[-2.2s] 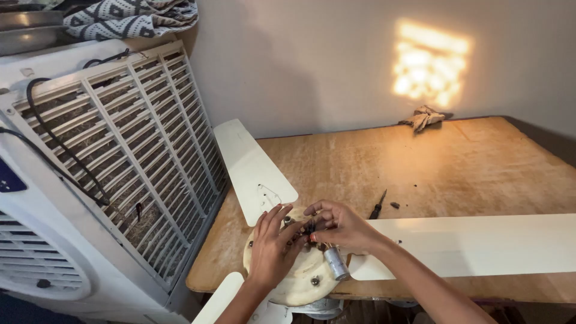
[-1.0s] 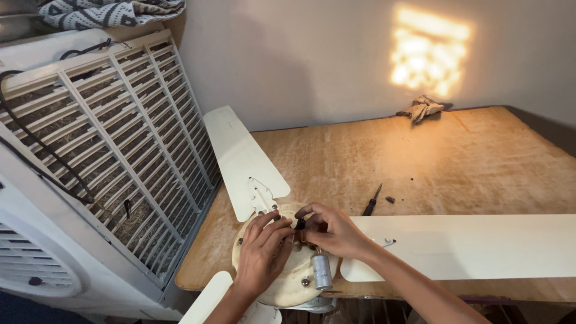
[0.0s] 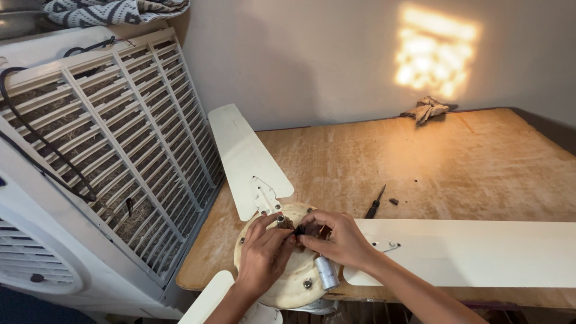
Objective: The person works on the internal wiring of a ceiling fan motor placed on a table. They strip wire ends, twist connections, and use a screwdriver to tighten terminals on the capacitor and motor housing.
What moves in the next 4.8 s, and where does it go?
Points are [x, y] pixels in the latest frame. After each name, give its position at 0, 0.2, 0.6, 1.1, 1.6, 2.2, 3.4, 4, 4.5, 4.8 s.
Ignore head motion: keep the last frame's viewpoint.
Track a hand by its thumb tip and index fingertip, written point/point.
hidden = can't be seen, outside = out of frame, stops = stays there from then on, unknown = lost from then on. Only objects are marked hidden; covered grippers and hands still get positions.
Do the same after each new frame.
silver cylindrical capacitor: [327, 272] [329, 273] [332, 270] [329, 269] [331, 269] [330, 266] [339, 257] [332, 258] [325, 259] [322, 260]
piece of black electrical tape: [300, 230] [300, 230] [300, 227] [300, 232] [299, 232] [296, 233] [293, 228] [283, 226] [283, 228] [264, 222]
left hand: [292, 241]/[290, 232] [292, 240]/[290, 233] [292, 240]/[291, 234] [293, 245]/[292, 235] [289, 238]/[287, 233] [287, 239]/[285, 236] [281, 232]/[279, 228] [272, 227]/[271, 226] [267, 234]/[269, 227] [251, 229]/[255, 227]
right hand: [301, 242]/[299, 230] [303, 238]/[299, 220] [304, 234]/[299, 217] [303, 244]/[298, 224] [305, 246]/[296, 220] [305, 240]/[301, 221] [307, 233]/[302, 215] [300, 237]/[303, 223] [301, 236]/[304, 225] [302, 239]/[301, 220]

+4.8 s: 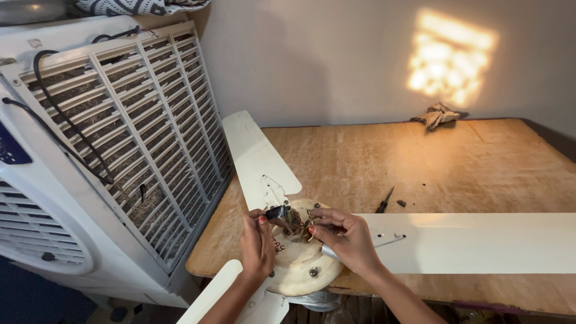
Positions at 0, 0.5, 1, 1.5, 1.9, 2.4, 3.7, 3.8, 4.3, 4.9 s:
silver cylindrical capacitor: [329, 251] [328, 253] [331, 253] [334, 253] [332, 251] [323, 265] [323, 269] [323, 270] [318, 269] [304, 276]
piece of black electrical tape: [275, 212] [299, 226] [304, 240] [337, 207] [334, 207] [318, 207] hidden hidden hidden hidden
bundle of thin motor wires: [301, 227] [304, 233] [307, 223] [313, 226] [315, 224] [313, 226] [312, 232] stops
left hand: [263, 217]/[266, 217] [285, 228]/[286, 223] [297, 234]/[295, 230] [308, 242]/[299, 225] [313, 225]/[308, 220] [303, 227]/[303, 221] [307, 238]/[307, 227] [309, 237]/[309, 227] [301, 235]/[308, 224] [303, 234]/[307, 227]
right hand: [312, 230]/[312, 212] [309, 234]/[311, 212] [309, 236]/[308, 227] [342, 208]/[339, 204] [335, 210]/[332, 205] [324, 222]/[318, 212] [317, 231]/[312, 220] stops

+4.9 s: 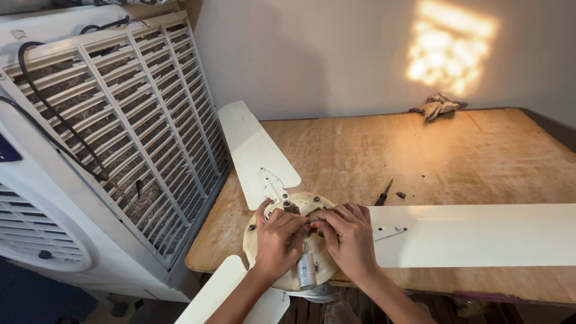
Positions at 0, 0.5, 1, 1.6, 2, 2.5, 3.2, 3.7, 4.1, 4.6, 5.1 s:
piece of black electrical tape: hidden hidden hidden [331, 213] [327, 209] [316, 222] [313, 219] [308, 227] stops
right hand: [317, 221]/[316, 217] [312, 223]/[317, 214] [319, 222]/[316, 219] [338, 221]/[341, 200] [329, 215]/[331, 208] [315, 227]/[312, 221] [320, 226]/[318, 217] [309, 231]/[314, 224] [313, 224]/[318, 218] [309, 233]/[313, 220] [312, 233]/[315, 228]

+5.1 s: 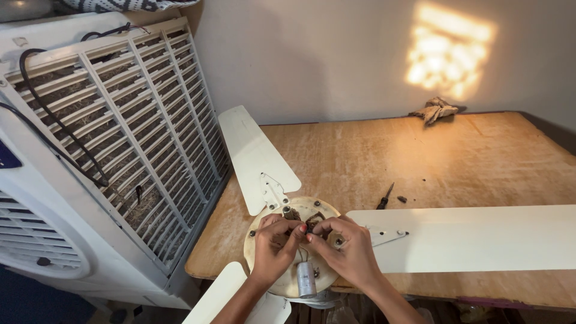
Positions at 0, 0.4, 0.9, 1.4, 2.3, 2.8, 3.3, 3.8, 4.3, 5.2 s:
left hand: [305, 228]/[303, 227] [299, 229]/[300, 229] [298, 231]/[301, 228] [298, 229]/[301, 228] [300, 232]/[304, 226] [311, 239]/[307, 229] [311, 243]/[311, 235] [314, 245]/[317, 237] [311, 237]/[308, 236] [303, 234]/[308, 226]
right hand: [312, 239]/[315, 234] [313, 238]/[315, 231] [315, 234]/[315, 226] [313, 234]/[320, 231] [316, 229]/[320, 225] [321, 223]/[324, 220] [317, 223]/[319, 240] [320, 227]/[316, 226] [319, 231]/[316, 229] [327, 237]/[320, 220]

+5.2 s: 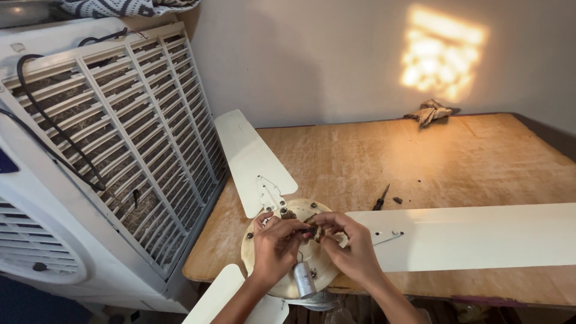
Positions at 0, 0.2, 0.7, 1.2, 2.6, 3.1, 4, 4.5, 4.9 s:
right hand: [324, 238]/[317, 221] [316, 236]/[311, 223] [318, 233]/[314, 225] [317, 237]/[314, 229] [319, 235]/[312, 225] [315, 234]/[309, 224] [327, 227]/[326, 212] [314, 237]/[315, 227] [321, 225]/[317, 239]

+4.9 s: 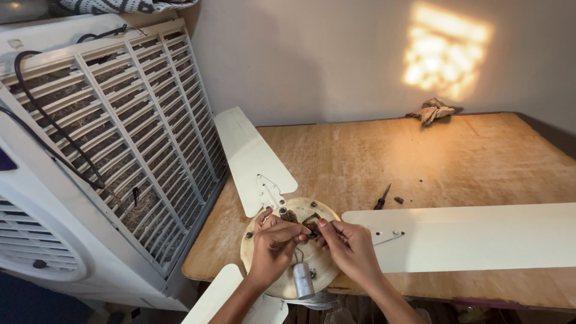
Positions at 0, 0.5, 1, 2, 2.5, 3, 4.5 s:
right hand: [322, 226]/[317, 240] [318, 233]/[315, 239] [318, 232]/[318, 235] [309, 244]/[312, 232] [315, 241]/[312, 231] [320, 229]/[318, 232] [323, 240]/[318, 223]

